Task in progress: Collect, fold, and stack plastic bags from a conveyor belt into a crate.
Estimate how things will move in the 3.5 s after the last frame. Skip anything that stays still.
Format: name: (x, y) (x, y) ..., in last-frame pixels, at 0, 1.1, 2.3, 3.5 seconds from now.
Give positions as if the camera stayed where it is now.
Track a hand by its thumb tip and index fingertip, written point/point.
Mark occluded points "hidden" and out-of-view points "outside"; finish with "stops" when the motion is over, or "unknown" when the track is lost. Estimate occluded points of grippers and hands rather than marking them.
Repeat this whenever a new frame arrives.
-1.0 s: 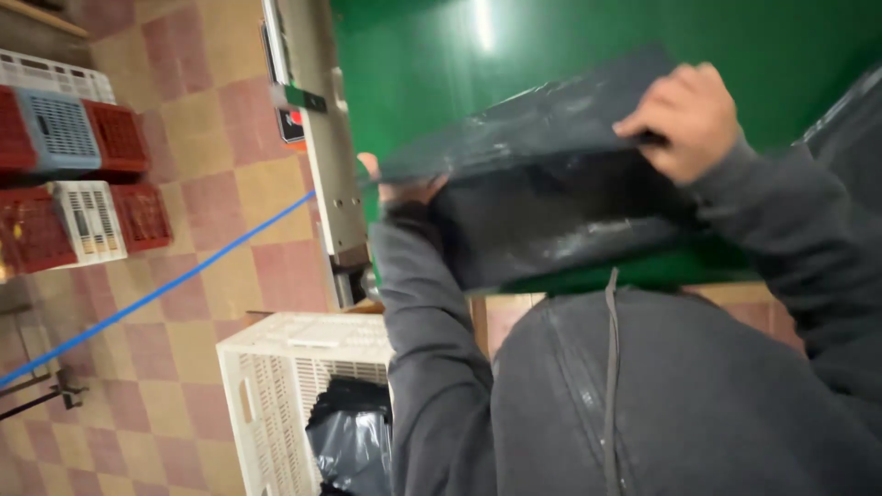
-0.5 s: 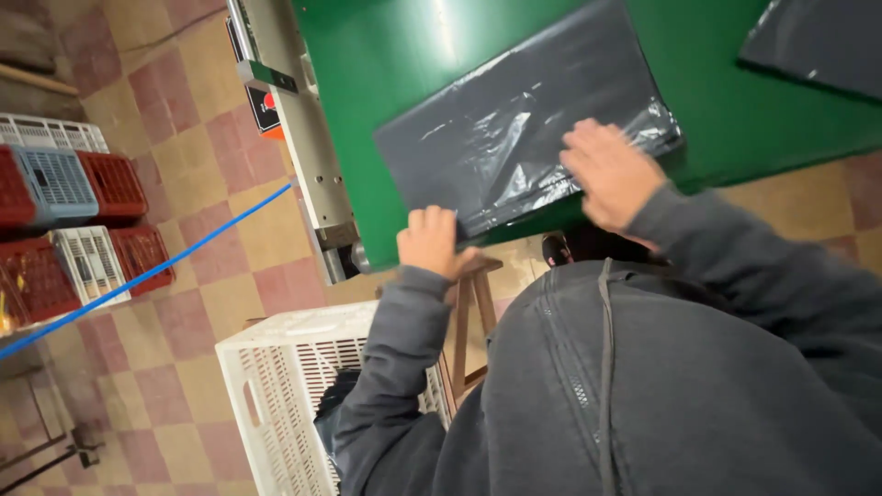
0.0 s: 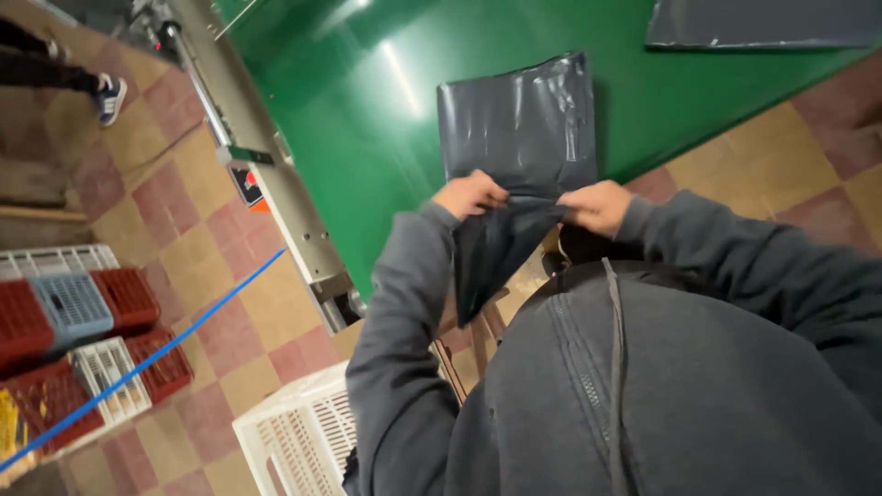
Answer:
bunch of black plastic bags: (515, 172) outside (445, 335) (400, 473)
left hand: (489, 181)/(503, 196) outside (439, 454)/(407, 453) (379, 474)/outside
right hand: (563, 212)/(552, 207) outside (476, 250)/(468, 236) outside/(476, 484)

